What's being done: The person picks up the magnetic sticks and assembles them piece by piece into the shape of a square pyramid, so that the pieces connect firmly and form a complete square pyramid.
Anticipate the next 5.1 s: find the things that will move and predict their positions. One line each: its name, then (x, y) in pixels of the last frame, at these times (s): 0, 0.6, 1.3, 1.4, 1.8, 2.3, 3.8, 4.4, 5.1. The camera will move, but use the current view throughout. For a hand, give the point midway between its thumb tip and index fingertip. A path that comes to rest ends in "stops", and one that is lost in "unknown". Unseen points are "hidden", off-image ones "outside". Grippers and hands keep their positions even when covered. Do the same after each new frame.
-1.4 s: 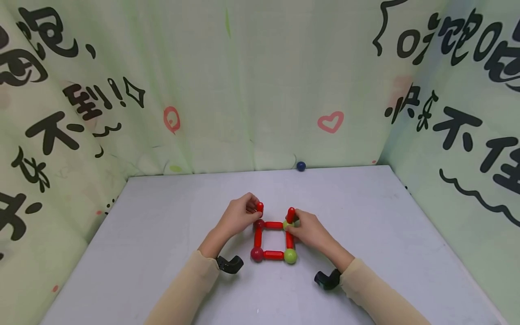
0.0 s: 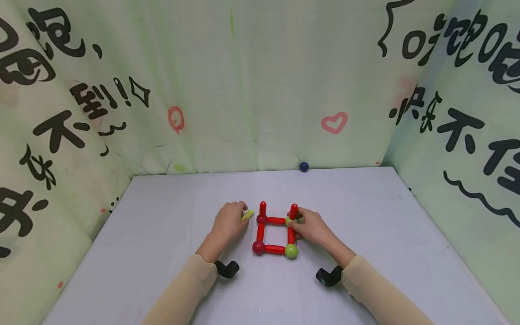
red magnetic stick: (262, 209) (265, 200) (265, 199) (265, 199) (265, 199) (279, 199) (287, 206) stops
yellow-green magnetic stick: (248, 215) (247, 217) (257, 222) (258, 225) (259, 225) (254, 211) (258, 206) stops
red magnetic stick: (229, 217) (229, 217) (229, 217) (229, 217) (229, 217) hidden (238, 221) (255, 227) (256, 228)
red magnetic stick: (293, 211) (295, 204) (295, 204) (295, 204) (294, 204) (298, 222) (292, 235) stops
left hand: (254, 214) (254, 219) (266, 223) (266, 226) (268, 231) (259, 217) (244, 222) (263, 230) (265, 230)
right hand: (295, 220) (296, 211) (296, 211) (295, 211) (297, 211) (298, 230) (292, 218) (292, 218) (296, 233)

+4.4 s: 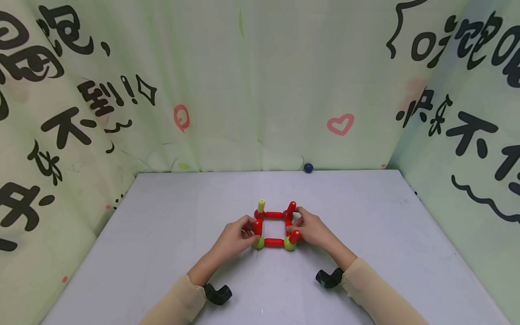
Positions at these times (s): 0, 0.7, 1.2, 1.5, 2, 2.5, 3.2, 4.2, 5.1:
red magnetic stick: (292, 207) (291, 205) (291, 205) (291, 205) (291, 205) (291, 205) (279, 212) stops
red magnetic stick: (258, 227) (260, 229) (265, 229) stops
red magnetic stick: (295, 237) (295, 237) (291, 231) (286, 225) stops
left hand: (266, 231) (268, 231) (275, 228) (279, 227) (278, 224) (264, 197) (276, 210) (270, 217) (270, 222)
right hand: (296, 219) (300, 235) (295, 228) (291, 225) (288, 224) (299, 199) (286, 210) (301, 201) (315, 174)

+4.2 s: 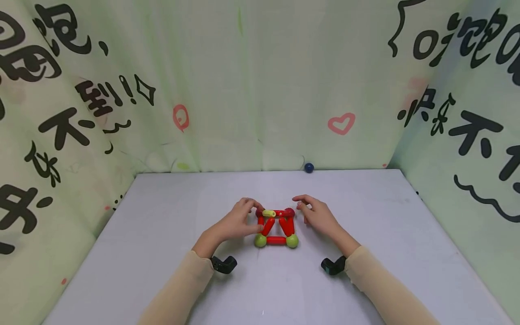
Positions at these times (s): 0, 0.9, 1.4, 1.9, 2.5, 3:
dark blue magnetic ball: (309, 168) (309, 168) (308, 170) (311, 179) (300, 194) (277, 208)
right hand: (302, 201) (316, 174) (316, 173) (315, 180) (299, 196) (281, 209)

